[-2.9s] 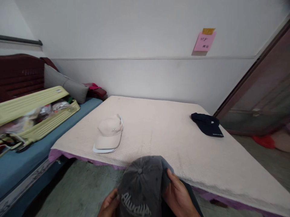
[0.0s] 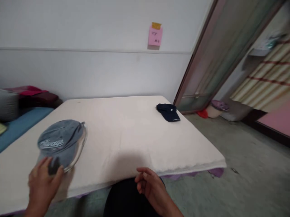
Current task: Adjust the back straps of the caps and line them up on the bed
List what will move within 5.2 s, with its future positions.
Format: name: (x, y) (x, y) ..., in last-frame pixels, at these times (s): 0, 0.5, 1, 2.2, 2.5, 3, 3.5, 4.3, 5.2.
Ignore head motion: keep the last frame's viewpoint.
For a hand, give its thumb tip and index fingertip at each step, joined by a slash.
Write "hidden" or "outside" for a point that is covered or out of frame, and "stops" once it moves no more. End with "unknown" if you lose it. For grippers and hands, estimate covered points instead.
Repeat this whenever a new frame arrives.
navy blue cap: (168, 112) (168, 112) (169, 112) (113, 195) outside outside outside outside outside
left hand: (68, 163)/(62, 158) (112, 160)/(112, 157) unknown
right hand: (143, 173)/(138, 170) (170, 128)/(169, 128) (176, 118)/(174, 119) (138, 198)/(139, 200) outside outside outside outside (147, 184)/(135, 181)

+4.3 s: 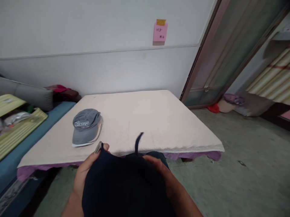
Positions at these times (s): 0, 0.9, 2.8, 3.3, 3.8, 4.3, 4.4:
navy blue cap: (125, 187) (127, 164) (85, 125) stops
left hand: (103, 151)/(104, 147) (104, 172)/(108, 168) (85, 155)/(87, 160) (107, 122)/(118, 138) (102, 110)/(122, 134) (92, 115)/(114, 139) (93, 116)/(112, 140)
right hand: (158, 161)/(143, 161) (146, 142)/(138, 141) (134, 146)/(134, 147) (162, 116)/(149, 128) (199, 101)/(166, 124) (198, 103)/(164, 129) (195, 104)/(163, 129)

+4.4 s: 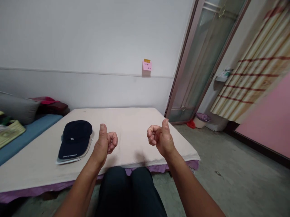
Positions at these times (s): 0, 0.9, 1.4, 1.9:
right hand: (167, 118)/(151, 135) (153, 164)/(152, 168) (141, 164)/(140, 167) (140, 165)/(140, 167)

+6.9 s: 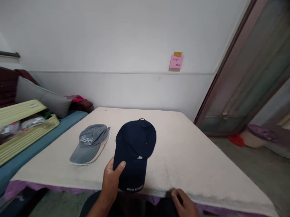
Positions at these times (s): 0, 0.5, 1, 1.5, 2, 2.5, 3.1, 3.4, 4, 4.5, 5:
navy blue cap: (135, 151) (148, 174) (150, 155) (154, 159) (151, 162) (156, 167) (155, 163) (156, 165) (154, 167) stops
left hand: (124, 160)/(123, 152) (138, 195)/(139, 182) (136, 145)/(136, 138) (141, 145)/(142, 146) (141, 145)/(142, 145) (154, 157)/(157, 158) (151, 150)/(152, 146) (150, 150)/(149, 147) (147, 151)/(148, 149) (147, 146)/(149, 147) unknown
right hand: (172, 189)/(172, 197) (171, 158)/(161, 158) (167, 150)/(163, 144) (172, 149)/(165, 146) (163, 162)/(156, 154) (165, 151)/(159, 153) (167, 147)/(167, 146) (169, 150)/(168, 148) (164, 146)/(163, 145) (165, 140)/(163, 142) (159, 143)/(159, 147)

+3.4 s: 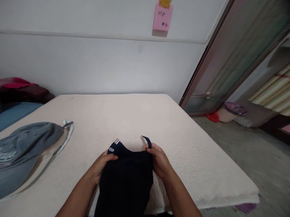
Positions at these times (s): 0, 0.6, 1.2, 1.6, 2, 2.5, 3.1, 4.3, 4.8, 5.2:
navy blue cap: (126, 181) (124, 183) (121, 185) (120, 188) (118, 189) (121, 191) (120, 191) (124, 191) (125, 192) (126, 193)
left hand: (120, 157)/(120, 151) (117, 156)/(119, 152) (115, 150)/(118, 152) unknown
right hand: (147, 151)/(146, 148) (141, 146)/(139, 145) (142, 137)/(140, 140) (133, 143)/(133, 150) (126, 154)/(127, 162) (127, 153)/(126, 158) (126, 154)/(126, 160) (126, 152)/(128, 157) (128, 154)/(129, 158) (127, 154)/(129, 158)

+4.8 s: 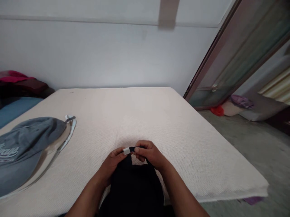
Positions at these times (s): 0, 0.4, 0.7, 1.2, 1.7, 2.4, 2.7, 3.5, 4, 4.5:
left hand: (129, 151)/(130, 151) (130, 154)/(129, 156) (131, 153)/(131, 157) (130, 157)/(131, 160) (133, 160)/(134, 158) (134, 160)/(138, 158) (133, 158)/(133, 158) (129, 158)/(130, 159) (129, 163)/(132, 160) (133, 165)/(137, 159)
right hand: (135, 150)/(136, 154) (134, 150)/(136, 154) (135, 152)/(136, 157) (134, 153)/(136, 158) (134, 154)/(131, 149) (133, 156)/(130, 153) (132, 154)/(135, 159) (137, 155)/(134, 152) (134, 156)/(132, 154) (135, 157)/(132, 154)

